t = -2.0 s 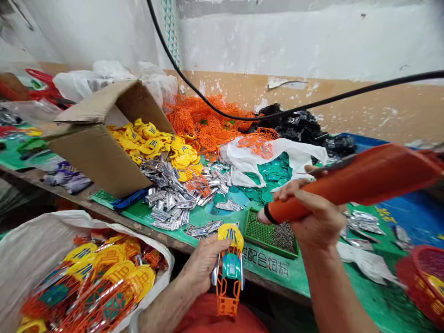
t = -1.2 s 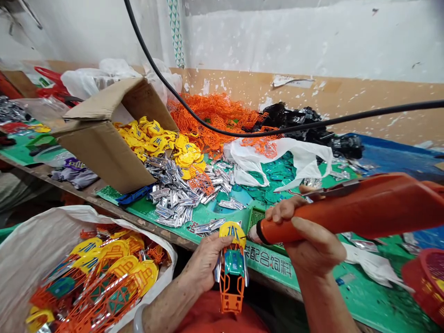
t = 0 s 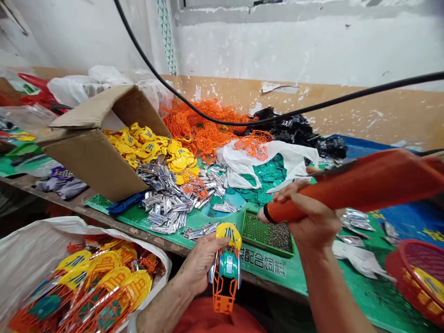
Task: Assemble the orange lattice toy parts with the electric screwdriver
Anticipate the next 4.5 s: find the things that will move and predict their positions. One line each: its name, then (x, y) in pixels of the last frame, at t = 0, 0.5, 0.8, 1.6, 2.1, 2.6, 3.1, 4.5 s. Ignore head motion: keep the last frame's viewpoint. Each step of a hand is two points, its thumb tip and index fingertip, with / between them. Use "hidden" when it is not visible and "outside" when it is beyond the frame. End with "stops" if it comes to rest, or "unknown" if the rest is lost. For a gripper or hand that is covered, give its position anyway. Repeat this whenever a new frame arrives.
orange electric screwdriver: (350, 185) (300, 182) (298, 183) (306, 180) (329, 202) (324, 203) (322, 206) (321, 169)
assembled yellow and orange toy car shell: (226, 266) (231, 268) (231, 267) (230, 270) (230, 270) (230, 268) (230, 267) (191, 279)
left hand: (235, 240)/(235, 240) (239, 243)/(240, 249) (239, 244)/(240, 247) (234, 240)/(238, 244) (235, 241)/(236, 242) stops
right hand: (291, 193)/(307, 171) (271, 186)/(278, 187) (269, 187)/(274, 189) (275, 185)/(281, 182) (278, 215)/(292, 190) (267, 217)/(281, 189) (263, 219)/(277, 195) (226, 246)/(220, 232)

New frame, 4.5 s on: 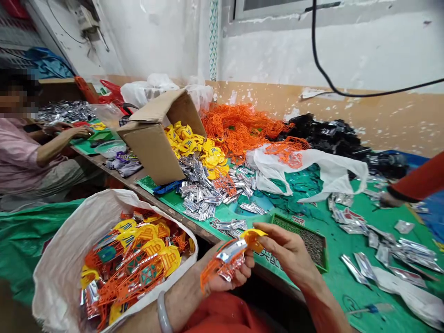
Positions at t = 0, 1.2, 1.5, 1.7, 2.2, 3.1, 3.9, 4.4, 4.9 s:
assembled yellow and orange toy car shell: (230, 255) (109, 235) (109, 226) hidden hidden hidden hidden hidden hidden
orange lattice frame: (225, 185) (225, 185) (225, 185) (225, 185) (227, 184) (221, 208) (235, 232) stops
right hand: (257, 238)/(250, 226) (126, 240)/(126, 234) (178, 209)/(175, 207) (243, 190)/(240, 191) (265, 198)/(267, 196) (243, 196)/(242, 197) (245, 246)/(242, 226) (254, 242)/(245, 229) (252, 238)/(246, 225)

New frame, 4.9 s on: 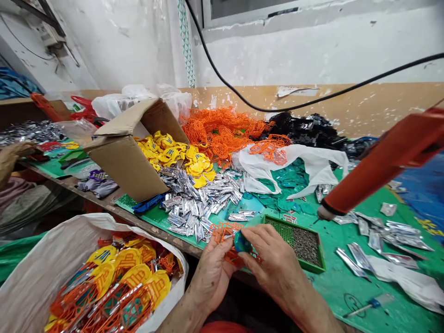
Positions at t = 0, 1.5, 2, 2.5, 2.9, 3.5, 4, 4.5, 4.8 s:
orange electric screwdriver: (378, 166) (421, 159) (355, 128) (335, 180) (316, 187) (315, 186) (315, 186) (333, 197) (320, 216)
orange lattice frame: (228, 243) (251, 264) (250, 272) (260, 275) (259, 275) (259, 275) (258, 273) stops
small teal plastic piece: (242, 242) (252, 259) (253, 266) (264, 271) (261, 270) (261, 267) (259, 265) stops
left hand: (235, 236)/(235, 226) (256, 259)/(247, 241) (260, 268)/(252, 250) (269, 276)/(263, 256) (266, 275)/(262, 256) (267, 269)/(261, 254) (264, 265)/(258, 253) stops
right hand: (243, 249)/(235, 235) (397, 168)/outside (324, 149)/(336, 134) (294, 188)/(303, 180) (281, 194)/(286, 198) (282, 194)/(285, 198) (282, 194)/(288, 191) (310, 208)/(322, 185) (302, 227)/(316, 194)

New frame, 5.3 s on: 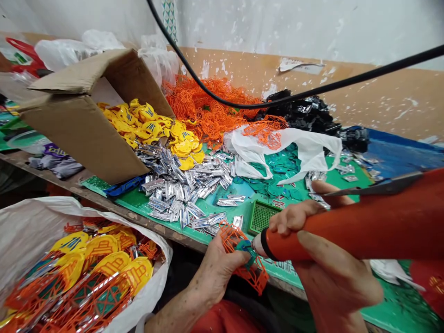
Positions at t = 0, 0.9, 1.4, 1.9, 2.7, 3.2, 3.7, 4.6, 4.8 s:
orange electric screwdriver: (361, 227) (391, 223) (340, 178) (323, 179) (317, 177) outside outside (439, 207) (424, 204)
orange lattice frame: (243, 258) (244, 261) (242, 254) (242, 252) (237, 246) (242, 249) (238, 252) (245, 263) (247, 266)
small teal plastic piece: (246, 253) (247, 257) (242, 248) (242, 246) (237, 240) (242, 242) (240, 246) (246, 253) (248, 254)
left hand: (256, 252)/(245, 237) (255, 262)/(247, 242) (247, 247)/(241, 228) (248, 244)/(241, 224) (246, 239)/(234, 220) (249, 242)/(237, 223) (248, 248)/(232, 225) unknown
right hand: (294, 227)/(319, 187) (301, 225)/(327, 182) (288, 184)/(294, 188) (280, 184)/(282, 188) (285, 183)/(287, 186) (347, 221)/(365, 168) (326, 228)/(338, 179) (339, 214)/(346, 172) (344, 216)/(342, 173)

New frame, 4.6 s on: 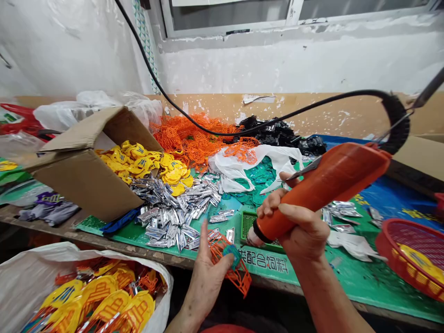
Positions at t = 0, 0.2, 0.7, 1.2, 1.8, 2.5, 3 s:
orange electric screwdriver: (323, 190) (315, 190) (311, 189) (317, 191) (319, 194) (329, 198) (323, 199)
right hand: (280, 205)/(281, 177) (282, 206)/(278, 178) (279, 209)/(275, 180) (279, 214)/(276, 187) (273, 217)/(275, 182) (276, 217)/(284, 185) (271, 217)/(279, 186)

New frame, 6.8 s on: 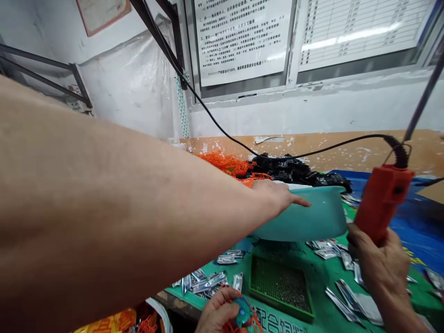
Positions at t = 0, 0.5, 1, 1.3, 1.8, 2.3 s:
orange electric screwdriver: (378, 208) (378, 204) (351, 195) (345, 189) (347, 193) (343, 193)
orange lattice frame: (243, 322) (241, 322) outside (244, 330) stops
left hand: (243, 306)/(237, 301) (236, 300)/(235, 296) (238, 301)/(235, 297) (240, 301)/(235, 297) (240, 302)/(234, 297) (236, 300)/(235, 296)
right hand: (349, 224)/(359, 226) (347, 227)/(361, 223) (331, 224)/(352, 220) (333, 224)/(351, 223) (339, 228)/(352, 227) (336, 229)/(348, 228)

